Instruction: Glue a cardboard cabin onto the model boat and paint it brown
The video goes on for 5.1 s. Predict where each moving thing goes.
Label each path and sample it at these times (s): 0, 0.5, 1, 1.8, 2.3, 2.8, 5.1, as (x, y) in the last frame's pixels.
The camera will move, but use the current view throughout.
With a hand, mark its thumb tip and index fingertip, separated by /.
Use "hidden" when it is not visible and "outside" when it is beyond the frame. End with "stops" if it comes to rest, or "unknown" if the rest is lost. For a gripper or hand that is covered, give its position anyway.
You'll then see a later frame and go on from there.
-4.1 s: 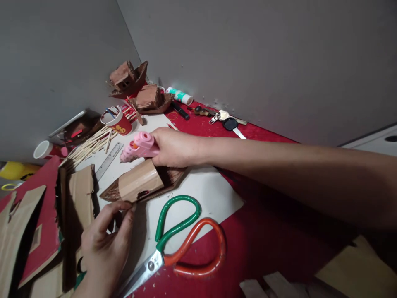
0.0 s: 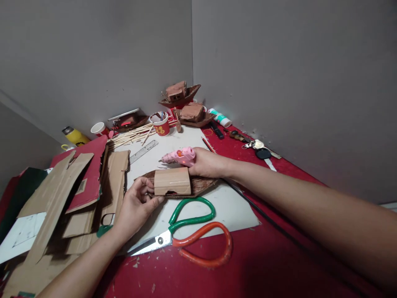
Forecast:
pink hot glue gun: (181, 156) (179, 157) (192, 174) (180, 155) (233, 214) (213, 208) (206, 190)
brown model boat hull: (180, 185) (176, 186) (146, 187) (175, 189) (170, 191) (168, 191) (172, 190)
curved cardboard cabin: (172, 181) (172, 183) (165, 195) (170, 185) (170, 187) (166, 183) (164, 175)
left hand: (164, 196)/(152, 190) (162, 199)/(163, 189) (135, 212)/(146, 206) (163, 205)/(164, 193) (164, 206)/(169, 199) (159, 197)/(164, 201) (157, 196)/(162, 200)
right hand: (178, 175)/(161, 164) (174, 176)/(159, 163) (169, 176)/(168, 176) (179, 173)/(163, 162) (212, 233)/(183, 207) (198, 222)/(201, 220) (193, 205)/(180, 203)

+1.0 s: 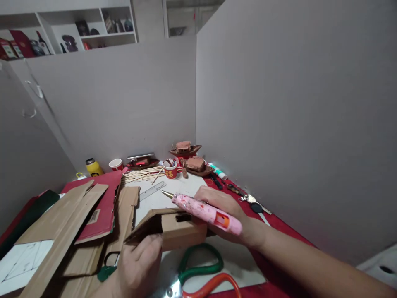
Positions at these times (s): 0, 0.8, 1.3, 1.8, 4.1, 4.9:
pink hot glue gun: (208, 214) (192, 198) (238, 250) (221, 249) (213, 230) (200, 217)
brown model boat hull: (167, 220) (187, 230) (183, 231) (181, 231) (184, 231) (180, 232)
curved cardboard cabin: (184, 231) (183, 226) (183, 228) (180, 222) (176, 215) (175, 214)
left hand: (151, 247)/(164, 240) (176, 246)/(176, 234) (177, 246)/(181, 240) (173, 236)/(177, 241) (170, 236)/(173, 242) (169, 233)/(167, 244)
right hand: (190, 212)/(188, 213) (191, 215)/(177, 201) (226, 273)/(200, 243) (213, 264)/(214, 265) (206, 247)/(194, 244) (200, 236)/(189, 234)

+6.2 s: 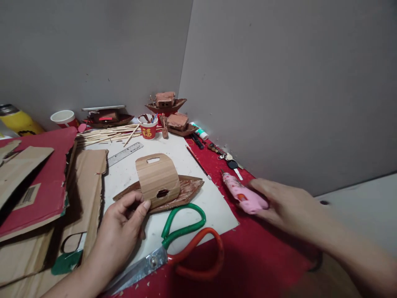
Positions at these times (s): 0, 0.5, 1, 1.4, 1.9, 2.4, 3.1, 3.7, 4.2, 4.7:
pink hot glue gun: (244, 197) (246, 216) stops
curved cardboard cabin: (158, 178) (161, 181) (160, 185) (162, 183) (160, 184) (164, 186) (167, 184) (163, 183) stops
left hand: (154, 201)/(150, 208) (153, 202)/(153, 212) (152, 201)/(151, 215) (151, 205)/(153, 213) (152, 206)/(150, 214) (152, 209)/(153, 217) (154, 218)/(156, 202) (156, 214)/(164, 206) stops
right hand: (246, 201)/(251, 201) (217, 187)/(209, 180) (179, 174)/(156, 170) (190, 182)/(174, 183) (184, 215)/(180, 193) (177, 215)/(178, 209) (179, 211)/(179, 212) (178, 211)/(172, 209) (175, 211)/(173, 214) (199, 181)/(189, 168)

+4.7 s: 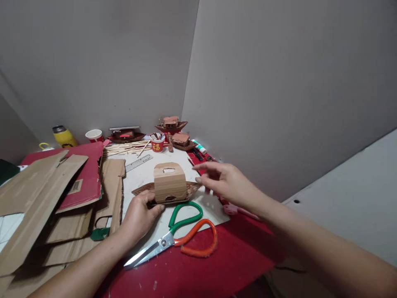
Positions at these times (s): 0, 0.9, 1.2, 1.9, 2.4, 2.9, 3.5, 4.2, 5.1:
brown model boat hull: (169, 192) (171, 197) (171, 197) (170, 198) (168, 172) (160, 189) (143, 198) (152, 204) (161, 195)
curved cardboard cabin: (170, 183) (171, 194) (172, 194) (171, 195) (170, 170) (160, 181) (145, 183) (155, 195) (162, 190)
left hand: (163, 206)/(169, 199) (164, 207)/(172, 200) (163, 207)/(171, 200) (162, 208)/(169, 204) (146, 183)/(143, 173) (138, 172)/(150, 168) (136, 170)/(154, 177) (149, 183)/(159, 193) (161, 205)/(158, 201)
right hand: (195, 178)/(189, 170) (185, 188)/(179, 192) (183, 189)/(178, 188) (184, 190)/(180, 189) (186, 174)/(178, 176) (173, 189)/(164, 190) (164, 211)/(175, 202) (172, 197)/(174, 198) (172, 195)/(178, 197)

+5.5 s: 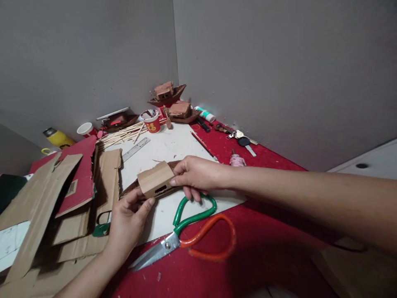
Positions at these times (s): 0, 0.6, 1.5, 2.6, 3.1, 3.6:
pink hot glue gun: (238, 162) (238, 162) (238, 162) (260, 182) (212, 186) (183, 188)
left hand: (155, 199)/(153, 194) (156, 199)/(152, 191) (155, 199)/(152, 189) (146, 193)/(150, 194) stops
right hand: (170, 183)/(176, 188) (169, 185)/(178, 192) (230, 172)/(240, 182) (244, 200)/(211, 175) unknown

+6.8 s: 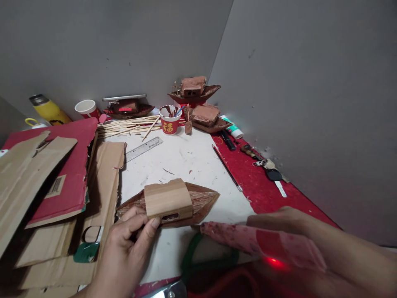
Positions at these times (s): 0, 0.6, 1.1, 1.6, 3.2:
pink hot glue gun: (264, 243) (240, 247) (218, 250) (210, 247) hidden
left hand: (157, 223)/(161, 236) (160, 227)/(165, 226) (156, 230)/(169, 222) (154, 231)/(165, 229) (156, 230)/(166, 231)

